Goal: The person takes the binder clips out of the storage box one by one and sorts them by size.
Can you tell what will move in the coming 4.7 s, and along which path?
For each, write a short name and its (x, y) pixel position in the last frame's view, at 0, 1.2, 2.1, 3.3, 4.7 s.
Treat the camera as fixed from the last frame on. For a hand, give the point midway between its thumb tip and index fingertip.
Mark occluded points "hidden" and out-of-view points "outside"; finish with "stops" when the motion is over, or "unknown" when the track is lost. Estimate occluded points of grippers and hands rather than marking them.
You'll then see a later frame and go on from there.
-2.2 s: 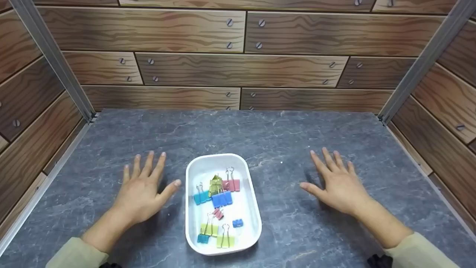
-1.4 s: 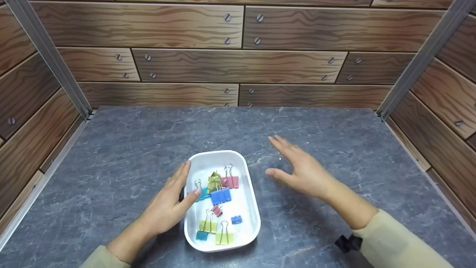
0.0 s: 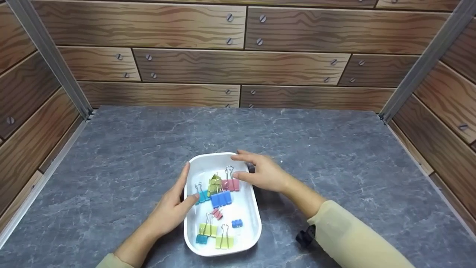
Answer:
large pink binder clip: (231, 184) (233, 179) (257, 154) (266, 153) (266, 152)
right hand: (239, 169) (239, 167) (267, 144) (275, 143) (280, 139)

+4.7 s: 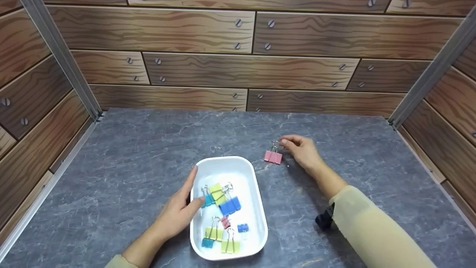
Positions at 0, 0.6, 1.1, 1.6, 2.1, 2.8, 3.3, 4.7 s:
large blue binder clip: (231, 205) (231, 205) (231, 205) (231, 205) (231, 205) (231, 208) (231, 212) (242, 182)
right hand: (287, 144) (267, 142) (241, 171) (232, 185) (231, 188) (232, 193) (233, 199) (249, 166)

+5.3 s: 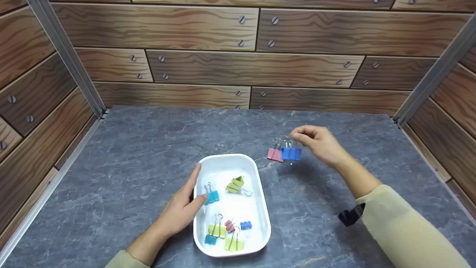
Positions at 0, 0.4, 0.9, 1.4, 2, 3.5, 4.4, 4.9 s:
large blue binder clip: (292, 153) (301, 156) (304, 159) stops
right hand: (297, 139) (307, 143) (310, 146) (312, 147) (313, 145) (251, 168) (243, 183) (243, 188)

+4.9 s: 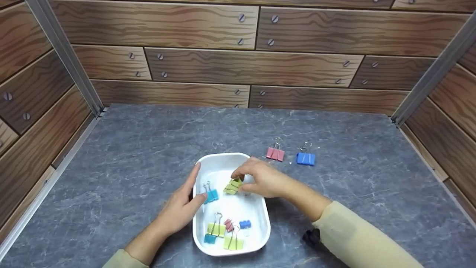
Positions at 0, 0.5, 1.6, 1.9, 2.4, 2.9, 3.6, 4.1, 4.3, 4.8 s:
large yellow binder clip: (234, 186) (234, 186) (241, 174) (260, 164) (308, 144) (329, 150) (332, 159) stops
right hand: (242, 187) (243, 188) (245, 164) (263, 149) (313, 130) (334, 135) (337, 145) (338, 148) (338, 148) (346, 142)

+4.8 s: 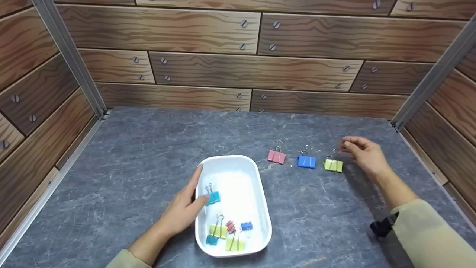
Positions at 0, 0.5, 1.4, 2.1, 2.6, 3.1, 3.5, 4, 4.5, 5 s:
medium yellow binder clip: (235, 244) (235, 244) (235, 244) (235, 244) (235, 244) (236, 244) (238, 244) (237, 235) (248, 197) (272, 173)
right hand: (346, 145) (327, 133) (245, 202) (240, 227) (239, 234) (240, 234) (242, 233) (242, 225) (258, 188) (281, 165)

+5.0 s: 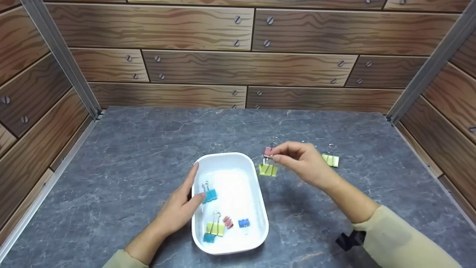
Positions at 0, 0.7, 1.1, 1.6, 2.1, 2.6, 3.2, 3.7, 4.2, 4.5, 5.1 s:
medium yellow binder clip: (268, 170) (277, 171) (275, 175) (276, 177) stops
right hand: (277, 161) (285, 162) (282, 167) (282, 169) (282, 169) (283, 168) (271, 164) (233, 190) (225, 206) (224, 212) (225, 220)

